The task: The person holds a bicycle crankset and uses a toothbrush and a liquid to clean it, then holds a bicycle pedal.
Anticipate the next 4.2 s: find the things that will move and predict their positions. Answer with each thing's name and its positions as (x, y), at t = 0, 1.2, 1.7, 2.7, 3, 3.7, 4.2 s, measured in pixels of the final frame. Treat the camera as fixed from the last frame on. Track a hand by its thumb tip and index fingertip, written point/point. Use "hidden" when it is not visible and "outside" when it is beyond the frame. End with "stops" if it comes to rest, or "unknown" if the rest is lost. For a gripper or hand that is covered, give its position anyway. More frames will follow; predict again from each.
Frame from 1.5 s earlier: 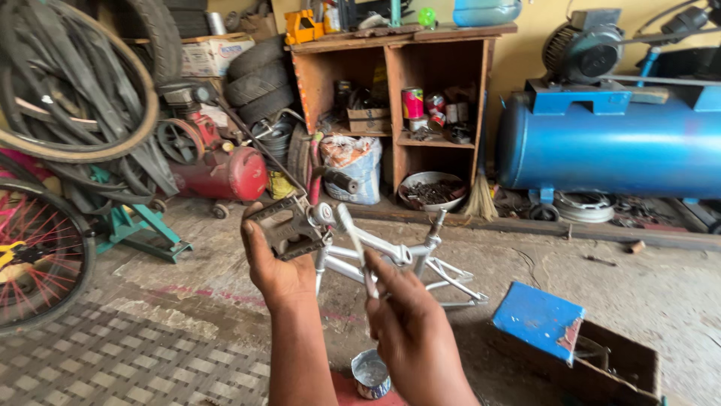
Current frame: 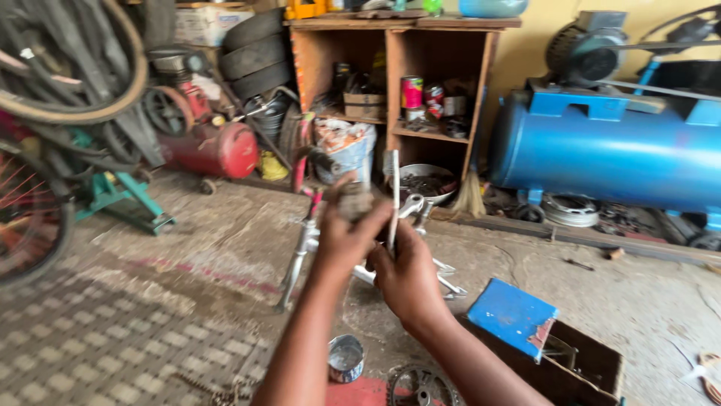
white toothbrush: (394, 205) (434, 197) (453, 188) (414, 214) (428, 217) (73, 249) outside
pedal with silver crank arm: (358, 204) (273, 211) (279, 207) (281, 204) (289, 214) outside hidden
left hand: (390, 204)/(361, 173) (208, 176)/(259, 169) (218, 169)/(265, 168) (224, 173)/(265, 157) (276, 218)/(290, 181) outside unknown
right hand: (369, 249)/(370, 229) (438, 219)/(434, 203) (456, 215)/(454, 200) (426, 241)/(425, 221) (438, 241)/(436, 227) (103, 300)/(87, 284) outside

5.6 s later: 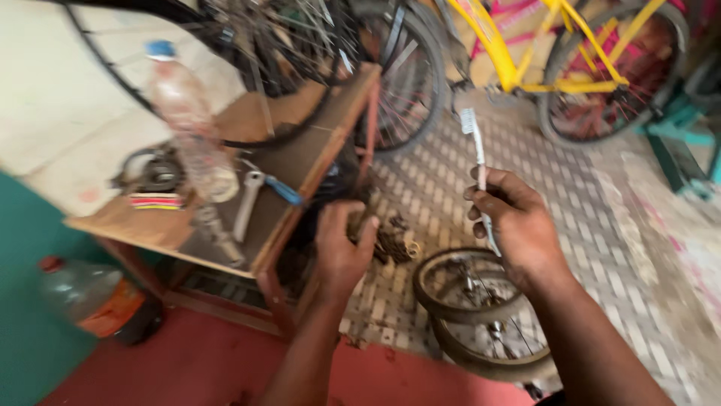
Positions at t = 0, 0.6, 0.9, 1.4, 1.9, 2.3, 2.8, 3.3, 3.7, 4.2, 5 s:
white toothbrush: (481, 177) outside outside outside outside hidden hidden outside outside outside outside
left hand: (376, 218)/(360, 204) outside outside outside outside outside outside outside outside outside outside
right hand: (477, 197)/(471, 179) outside outside outside outside unknown

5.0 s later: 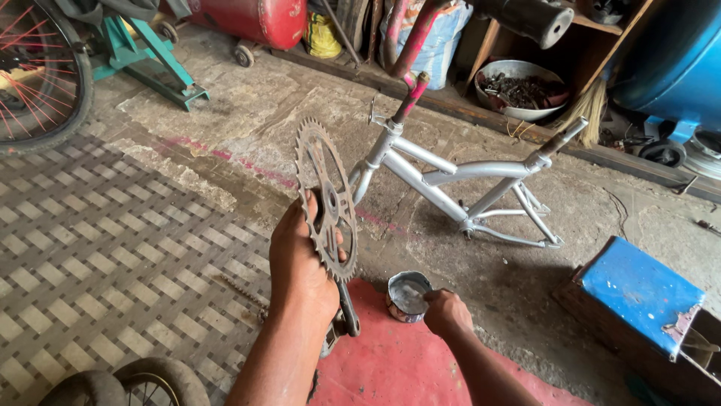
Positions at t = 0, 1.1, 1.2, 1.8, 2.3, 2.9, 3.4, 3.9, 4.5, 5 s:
white toothbrush: (424, 294) (408, 306) (409, 305) (439, 312) (480, 227) (467, 199) (427, 211) (395, 248) (455, 196) (448, 198)
crankset with toothed chainring and black pedal: (329, 202) (322, 203) (321, 201) (288, 200) (309, 230) (377, 234) (403, 246) (406, 242) stops
left hand: (305, 193)/(324, 201) (299, 191)/(317, 196) (297, 193)/(317, 199) (257, 183)/(298, 198) (276, 206)/(324, 218) (335, 217)/(377, 239) (359, 216)/(403, 251) (363, 240)/(409, 256) (369, 219)/(410, 252) (358, 216)/(405, 247)
right hand: (436, 306)/(422, 295) (419, 318)/(408, 312) (426, 313)/(412, 305) (453, 326)/(443, 319) (519, 270)/(501, 250) (502, 243)/(486, 197) (469, 248)/(450, 236) (454, 281)/(422, 245) (479, 233)/(464, 192) (472, 247)/(463, 198)

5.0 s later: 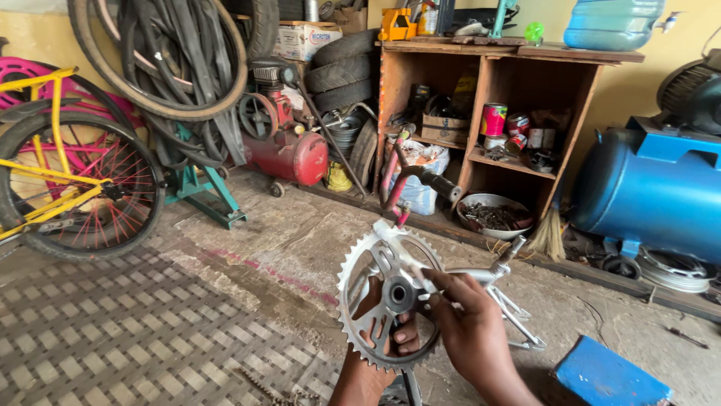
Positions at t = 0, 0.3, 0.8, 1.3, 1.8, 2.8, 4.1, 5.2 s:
white toothbrush: (419, 274) (414, 274) (429, 271) (441, 266) (406, 283) (434, 291) (430, 275) (440, 272)
crankset with toothed chainring and black pedal: (398, 294) (394, 297) (383, 293) (374, 287) (382, 288) (386, 293) (393, 295) (387, 294)
left hand: (369, 286)/(397, 304) (364, 285)/(394, 300) (353, 279)/(383, 296) (341, 273)/(374, 292) (352, 274)/(386, 292) (360, 273)/(386, 302) (369, 281)/(394, 303) (359, 275)/(397, 294)
right hand: (434, 302)/(427, 274) (430, 304)/(424, 277) (444, 303)/(440, 275) (454, 294)/(450, 267) (427, 307)/(414, 283) (470, 309)/(448, 285) (460, 296)/(442, 274) (467, 296)/(451, 281)

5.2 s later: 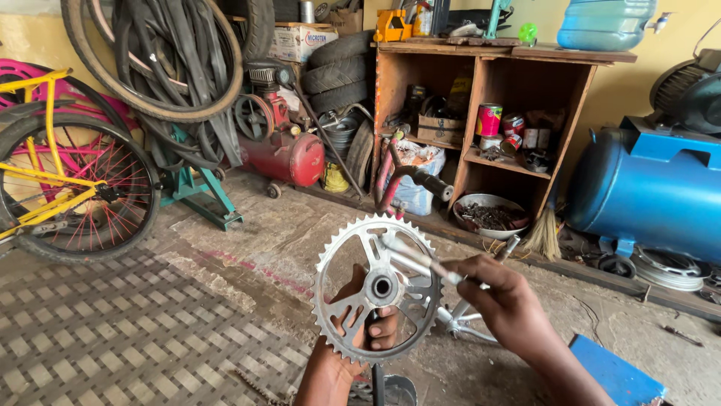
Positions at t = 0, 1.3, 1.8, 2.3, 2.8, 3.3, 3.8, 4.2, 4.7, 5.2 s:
white toothbrush: (434, 265) (475, 241) (426, 284) (417, 322) (405, 390) (394, 393) (435, 284) (388, 238) (373, 265) (371, 275)
crankset with toothed chainring and black pedal: (381, 288) (359, 267) (333, 252) (280, 254) (294, 245) (300, 245) (336, 229) (362, 265) (366, 269) (375, 268)
left hand: (353, 268)/(392, 288) (332, 259)/(365, 273) (345, 277)/(363, 275) (329, 297)/(330, 290) (329, 292)/(328, 287) (330, 289)/(332, 288) (334, 290)/(338, 299) (324, 317)/(324, 316) (328, 320)/(328, 320) (333, 321)/(332, 315)
right hand: (460, 290)/(445, 275) (462, 279)/(453, 285) (397, 331)/(405, 331) (424, 336)/(423, 344) (413, 397)/(403, 387) (408, 399)/(405, 397) (449, 316)/(442, 315) (407, 261)/(403, 248) (395, 279)/(388, 268) (398, 290)/(389, 276)

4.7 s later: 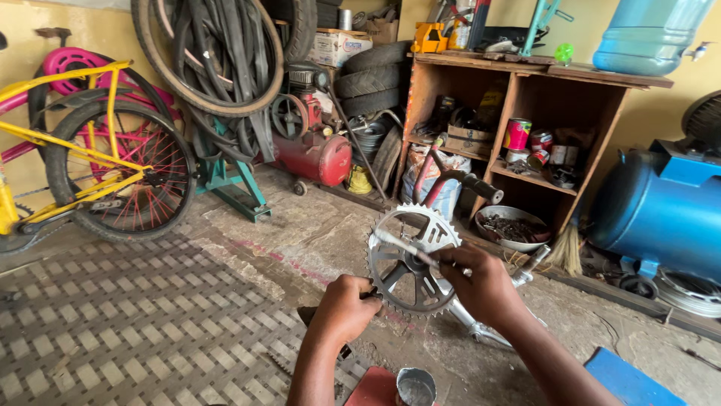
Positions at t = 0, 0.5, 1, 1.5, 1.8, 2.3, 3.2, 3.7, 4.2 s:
white toothbrush: (421, 256) (422, 264) (428, 260) (439, 245) (444, 246) (472, 253) (437, 285) (433, 273) (430, 292)
crankset with toothed chainring and black pedal: (415, 259) (423, 259) (424, 260) (427, 262) (427, 261) (428, 260) (435, 263) (435, 262) (428, 250)
left hand: (378, 303)/(376, 303) (383, 304)/(380, 299) (386, 305)/(383, 299) (387, 303)/(380, 301) (387, 302)/(380, 303) (385, 302)/(378, 307) (393, 305)/(386, 308) (396, 306)/(389, 304) (393, 300)/(383, 302)
right hand: (442, 270)/(435, 260) (447, 279)/(439, 266) (451, 269)/(443, 260) (460, 265)/(452, 253) (463, 266)/(456, 252) (477, 267)/(471, 254) (458, 292)/(445, 285) (456, 295)/(446, 283) (452, 322)/(443, 308)

